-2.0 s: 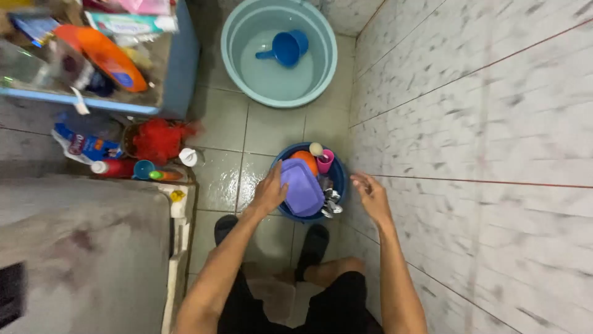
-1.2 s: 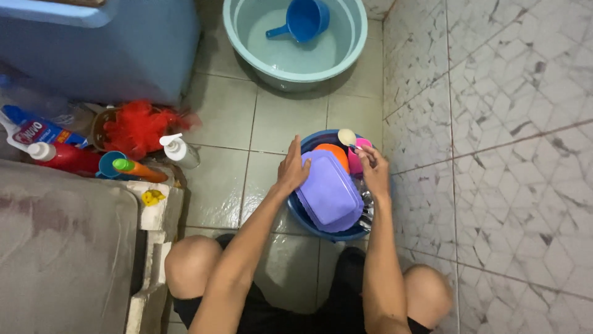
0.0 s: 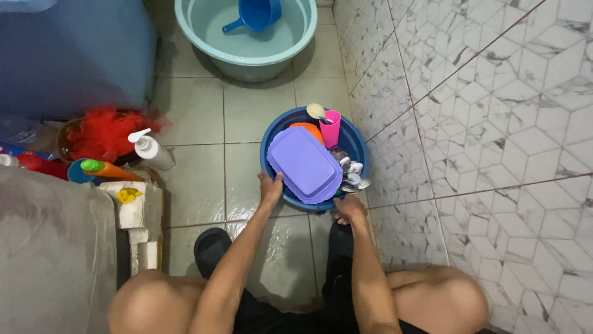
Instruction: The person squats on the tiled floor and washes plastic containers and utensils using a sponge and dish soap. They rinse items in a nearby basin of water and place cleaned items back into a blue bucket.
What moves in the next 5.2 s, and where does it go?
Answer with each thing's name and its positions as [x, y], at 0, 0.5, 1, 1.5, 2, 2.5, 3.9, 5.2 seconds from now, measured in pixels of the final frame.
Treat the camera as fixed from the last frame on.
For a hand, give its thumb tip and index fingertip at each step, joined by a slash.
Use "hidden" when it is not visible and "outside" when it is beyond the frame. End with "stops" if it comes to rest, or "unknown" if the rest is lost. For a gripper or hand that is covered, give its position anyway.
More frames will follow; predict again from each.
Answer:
purple plastic container: [304, 164] [304, 164] [304, 164] [311, 145] [308, 145] [313, 137] [270, 114] [210, 152]
dark blue basin of dishes: [314, 159] [315, 151] [319, 143] stops
left hand: [279, 173]/[262, 172] [282, 167]/[267, 169] [279, 155]/[264, 151] [295, 148]/[281, 153] [298, 148]/[291, 155] [304, 142]/[295, 148] [246, 125]/[227, 102] [199, 148]/[175, 143]
right hand: [335, 201]/[339, 208] [343, 194]/[341, 196] [353, 175]/[349, 177] [348, 149]/[353, 146] [332, 141]/[340, 142] [327, 149]/[341, 142] [293, 119]/[291, 113] [276, 181]/[286, 170]

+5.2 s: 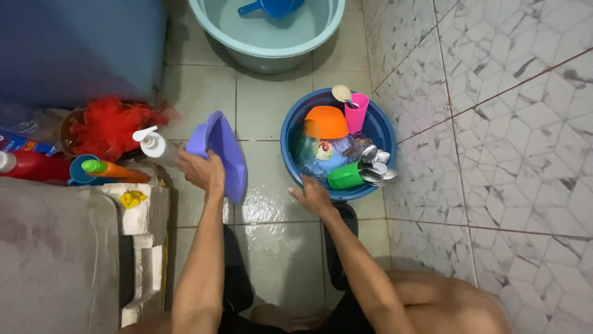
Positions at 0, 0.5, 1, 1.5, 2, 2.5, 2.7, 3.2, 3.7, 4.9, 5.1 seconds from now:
purple plastic container: [221, 156] [248, 158] [258, 158] [234, 106] [322, 109] [325, 141] [328, 141] [324, 142] stops
left hand: [208, 153]/[183, 148] [234, 138]/[213, 145] [249, 145]/[227, 139] [233, 101]/[202, 86] [333, 108]/[290, 86] [302, 138]/[275, 120] [290, 139]/[262, 124] [163, 27]/outside outside outside outside
right hand: [290, 190]/[301, 176] [318, 158]/[327, 145] [311, 148]/[317, 143] [320, 133]/[326, 124] [326, 155]/[319, 149] [349, 163]/[349, 155] [352, 163]/[355, 164] [297, 48]/[316, 9] outside outside outside

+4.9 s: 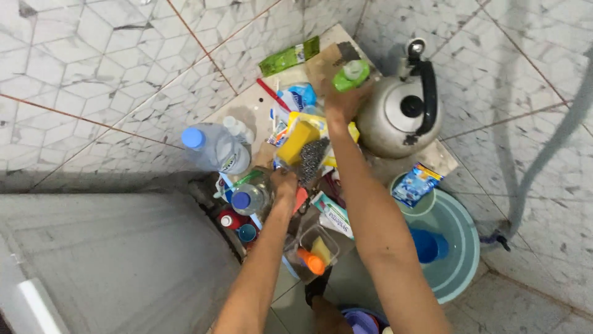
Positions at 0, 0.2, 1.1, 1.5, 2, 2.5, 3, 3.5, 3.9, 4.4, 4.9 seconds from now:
green dish soap bottle: [351, 76] [355, 75] outside outside outside [344, 333] outside [301, 289] [296, 260] [290, 263] [290, 263]
clear plastic tray: [304, 148] [304, 149] [357, 221] outside [340, 292] [316, 272] [318, 287] stops
yellow sponge: [297, 142] [298, 144] [339, 215] outside [332, 294] [310, 272] [316, 263] stops
steel wool scourer: [312, 159] [313, 160] [353, 246] outside [335, 305] [315, 280] [317, 283] stops
left hand: [291, 173]/[292, 171] [293, 170]/[295, 169] [318, 264]/[320, 264] outside [323, 312]/[322, 311] [304, 288]/[305, 287] outside/[340, 330] [305, 292]/[307, 276] [297, 262]/[294, 248] [286, 268]/[282, 255] [290, 283]/[281, 275]
right hand: [322, 81]/[371, 82] [335, 78]/[375, 75] outside outside outside [351, 332]/[359, 331] outside outside outside outside outside/[327, 330]

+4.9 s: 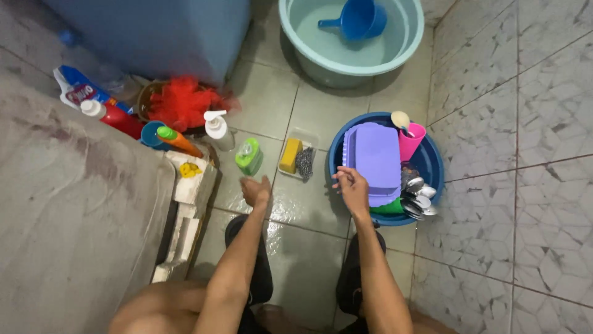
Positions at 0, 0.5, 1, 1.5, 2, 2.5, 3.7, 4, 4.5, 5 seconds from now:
green dish soap bottle: [248, 157] [238, 159] [233, 159] stops
clear plastic tray: [298, 154] [299, 157] [295, 150] [290, 144] stops
yellow sponge: [291, 155] [291, 155] [291, 155] [291, 155] [291, 155] [291, 155] [285, 135] [286, 137] [286, 140] [286, 144]
blue water dipper: [361, 19] [361, 19] [361, 19] [361, 19] [361, 19] [360, 29] [326, 96] [320, 115] [320, 111] [324, 110]
left hand: [266, 179]/[250, 181] [244, 172]/[228, 165] [277, 179]/[263, 176] [306, 89]/[303, 77] [340, 51]/[325, 29] [339, 47]/[327, 28] [305, 150]/[300, 135] [306, 149]/[298, 133] [302, 154]/[296, 145] [291, 152]/[288, 143]
right hand: [341, 173]/[338, 168] [306, 182]/[313, 171] [299, 170]/[305, 160] [319, 106]/[319, 98] [370, 33]/[389, 12] [364, 45]/[377, 18] [344, 105]/[343, 104] [334, 123]/[335, 101] stops

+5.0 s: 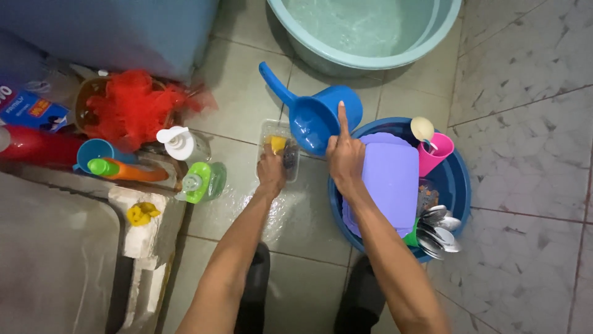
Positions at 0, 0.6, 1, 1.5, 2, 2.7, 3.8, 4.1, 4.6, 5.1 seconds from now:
yellow sponge: [275, 145] [280, 141] [269, 132] [267, 125] [255, 116] [236, 117] [91, 182] [107, 202] [130, 207] [129, 200]
steel wool scourer: [290, 158] [290, 158] [287, 149] [281, 140] [268, 131] [257, 127] [129, 185] [153, 206] [170, 213] [192, 227]
blue water dipper: [322, 119] [314, 116] [318, 116] [309, 108] [330, 114] [338, 123] [330, 138] [326, 138] [332, 141] [332, 143]
left hand: [280, 163]/[276, 151] [281, 161]/[285, 148] [282, 149]/[277, 141] [283, 137]/[283, 132] [258, 134]/[261, 123] [254, 139]/[251, 121] [135, 199]/[115, 178] [132, 213]/[132, 211] [158, 219]/[147, 213] [160, 209]/[154, 204]
right hand: [338, 139]/[341, 105] [333, 137]/[335, 104] [336, 138]/[340, 105] [328, 137]/[325, 100] [348, 137]/[364, 101] [355, 154]/[377, 120] [338, 176]/[361, 139] [336, 175]/[358, 140] [349, 174]/[372, 141] [350, 176]/[371, 145]

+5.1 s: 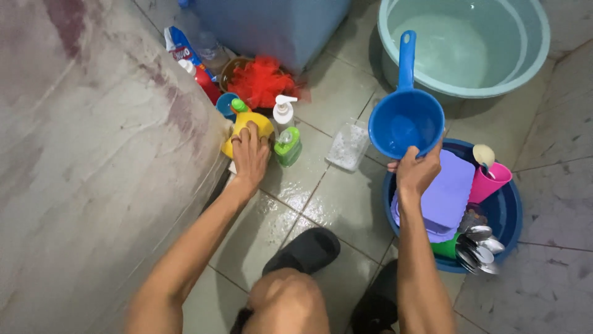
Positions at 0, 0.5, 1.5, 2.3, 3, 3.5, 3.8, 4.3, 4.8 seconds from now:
yellow sponge: [247, 131] [246, 143] [347, 144] [340, 140] stops
steel wool scourer: [274, 169] [281, 187] [281, 187] [282, 184] [242, 121] [239, 121] [237, 124] [253, 134] [240, 127]
blue water dipper: [407, 123] [404, 126] [402, 142] [385, 139] [373, 128] [375, 139] [371, 140] [391, 140] [386, 140]
left hand: [263, 145]/[260, 141] [261, 157]/[256, 153] [346, 166]/[353, 146] [280, 201]/[279, 200] [260, 137]/[253, 126] [262, 140]/[257, 135] [259, 140]/[257, 133] [282, 150]/[279, 141] [259, 147]/[255, 133]
right hand: [414, 152]/[437, 133] [410, 155]/[432, 135] [409, 164]/[427, 149] [396, 162]/[411, 144] [384, 154]/[388, 144] [384, 166]/[399, 145] [382, 165]/[398, 148] [401, 166]/[414, 149] [396, 165]/[405, 150]

